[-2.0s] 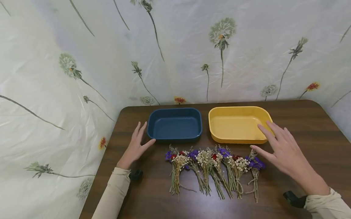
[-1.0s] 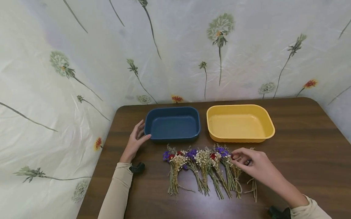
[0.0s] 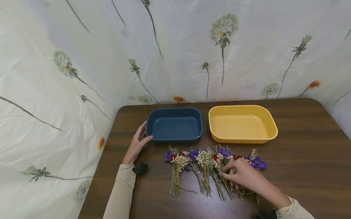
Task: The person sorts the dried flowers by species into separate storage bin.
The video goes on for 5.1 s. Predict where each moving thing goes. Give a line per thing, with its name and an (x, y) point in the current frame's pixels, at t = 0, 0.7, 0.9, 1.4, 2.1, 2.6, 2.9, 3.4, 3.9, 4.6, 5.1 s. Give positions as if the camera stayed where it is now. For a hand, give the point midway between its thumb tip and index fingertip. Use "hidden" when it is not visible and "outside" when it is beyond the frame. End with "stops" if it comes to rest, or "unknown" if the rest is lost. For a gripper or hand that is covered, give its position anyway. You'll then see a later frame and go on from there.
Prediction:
white and red dried flower bunch: (220, 169) (219, 170) (220, 169) (222, 160) (214, 142) (198, 133) (191, 129) (181, 126) (173, 125) (170, 130) (170, 130)
right hand: (223, 172) (225, 173) (226, 171) (226, 164) (218, 145) (204, 135) (197, 131) (188, 127) (180, 126) (179, 131) (179, 131)

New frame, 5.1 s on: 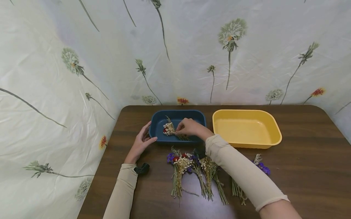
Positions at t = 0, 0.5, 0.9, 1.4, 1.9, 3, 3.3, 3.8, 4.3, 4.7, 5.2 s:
white and red dried flower bunch: (208, 172) (208, 172) (208, 172) (208, 172) (208, 172) (208, 172) (210, 171) (211, 171) (210, 169) (209, 165) (208, 152)
right hand: (183, 133) (185, 132) (188, 134) (199, 137) (214, 149) (214, 180) (215, 180) (216, 179) (217, 176) (217, 170) (215, 155)

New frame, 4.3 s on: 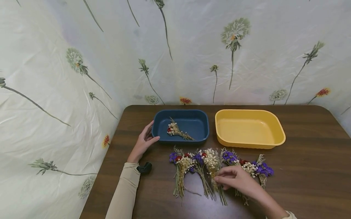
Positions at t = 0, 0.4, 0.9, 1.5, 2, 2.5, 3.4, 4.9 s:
white and red dried flower bunch: (213, 168) (212, 165) (210, 152) (203, 136) (194, 127) (188, 124) (182, 128) (181, 128)
right hand: (220, 176) (220, 170) (218, 155) (212, 140) (204, 130) (199, 126) (191, 128) (191, 124)

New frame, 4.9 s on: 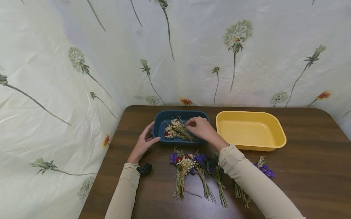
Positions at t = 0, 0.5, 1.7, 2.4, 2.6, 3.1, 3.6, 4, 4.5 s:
white and red dried flower bunch: (183, 172) (183, 172) (183, 172) (183, 172) (184, 171) (183, 170) (183, 171) (181, 171) (188, 156)
right hand: (192, 125) (194, 136) (190, 175) (188, 178) (188, 177) (190, 177) (191, 177) (190, 177) (196, 162)

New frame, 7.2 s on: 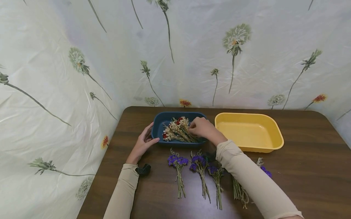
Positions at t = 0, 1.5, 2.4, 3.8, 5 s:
white and red dried flower bunch: (246, 177) (246, 177) (246, 177) (245, 174) (218, 148)
right hand: (196, 132) (236, 154) (248, 182) (250, 177) (224, 149)

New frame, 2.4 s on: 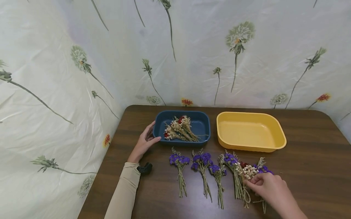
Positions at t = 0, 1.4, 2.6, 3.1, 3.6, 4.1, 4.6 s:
white and red dried flower bunch: (247, 177) (248, 173) (220, 148) (206, 134) (189, 130) (182, 130) (181, 132)
right hand: (250, 181) (252, 176) (226, 149) (213, 137) (198, 131) (190, 134) (190, 136)

